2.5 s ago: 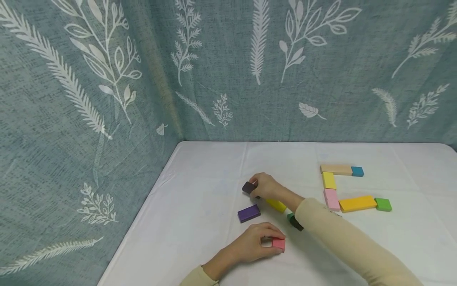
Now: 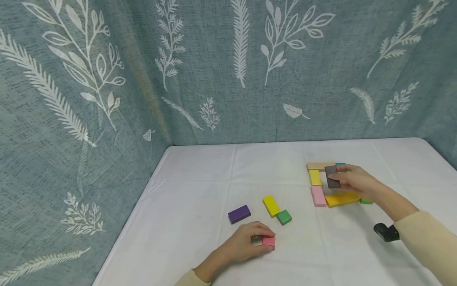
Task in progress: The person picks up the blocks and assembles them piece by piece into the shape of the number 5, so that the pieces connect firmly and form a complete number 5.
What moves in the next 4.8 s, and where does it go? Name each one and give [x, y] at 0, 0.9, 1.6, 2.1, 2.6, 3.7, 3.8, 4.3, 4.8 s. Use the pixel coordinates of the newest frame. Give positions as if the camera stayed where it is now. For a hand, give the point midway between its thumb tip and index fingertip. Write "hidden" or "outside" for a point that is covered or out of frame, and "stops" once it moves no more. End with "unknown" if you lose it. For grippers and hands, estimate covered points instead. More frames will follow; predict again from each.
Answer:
dark brown rectangular block: [332, 177] [352, 187] [368, 207] [371, 214] [372, 214] [368, 213] stops
right hand: [319, 172] [340, 182] [357, 200] [361, 207] [364, 207] [362, 207] [362, 207] [364, 205] [357, 180]

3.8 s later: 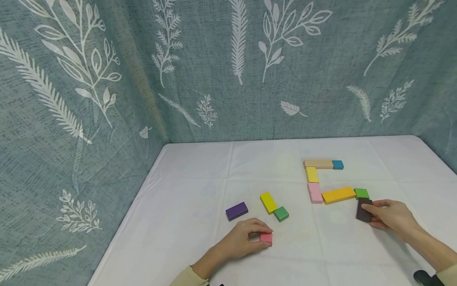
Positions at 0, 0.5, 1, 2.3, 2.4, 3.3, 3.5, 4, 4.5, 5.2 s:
right hand: [357, 204] [359, 202] [353, 177] [286, 182] [283, 183] [262, 195] [259, 197] stops

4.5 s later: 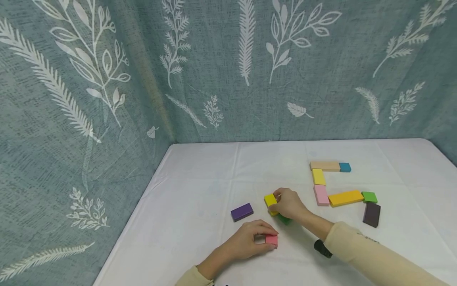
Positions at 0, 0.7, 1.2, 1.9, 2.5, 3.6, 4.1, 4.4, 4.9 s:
bright yellow rectangular block: [272, 204] [272, 201] [277, 197] [300, 195] [326, 205] [361, 229] [366, 233] stops
right hand: [262, 200] [262, 199] [268, 193] [291, 189] [318, 200] [352, 222] [356, 227] [358, 226] [360, 225]

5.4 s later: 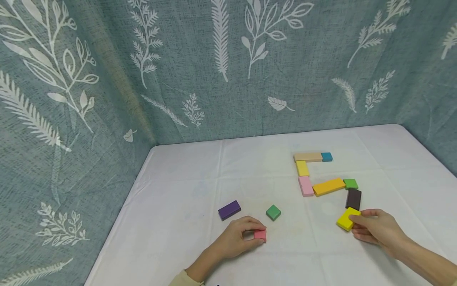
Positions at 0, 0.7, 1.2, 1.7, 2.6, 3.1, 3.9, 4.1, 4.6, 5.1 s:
bright yellow rectangular block: [348, 219] [349, 221] [348, 221] [339, 222] stops
right hand: [343, 213] [344, 214] [346, 213] [347, 203] [299, 178] [277, 177] [241, 184] [234, 188] [221, 200] [216, 208]

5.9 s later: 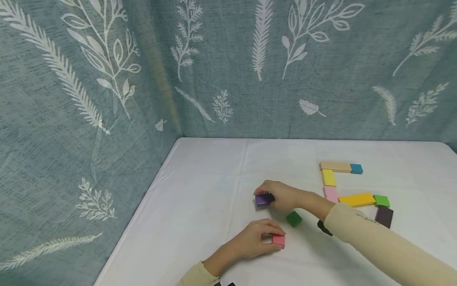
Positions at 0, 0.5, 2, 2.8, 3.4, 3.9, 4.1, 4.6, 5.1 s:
purple rectangular block: [265, 200] [294, 193] [348, 238] [356, 243] [361, 246] stops
right hand: [255, 197] [280, 192] [328, 233] [334, 237] [337, 242] [336, 244] [337, 244] [327, 226] [305, 210]

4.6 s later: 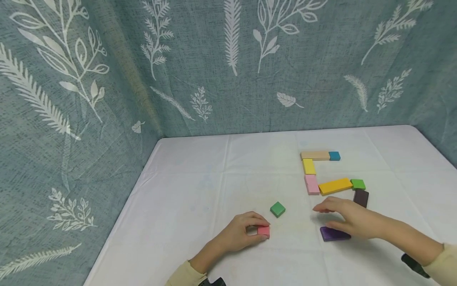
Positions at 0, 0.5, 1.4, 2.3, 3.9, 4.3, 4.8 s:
dark green square block: [278, 209] [278, 209] [276, 210] [283, 206] [311, 224] [312, 227] [314, 229]
right hand: [306, 216] [285, 202] [260, 210] [267, 206] [292, 223] [292, 226] [294, 228]

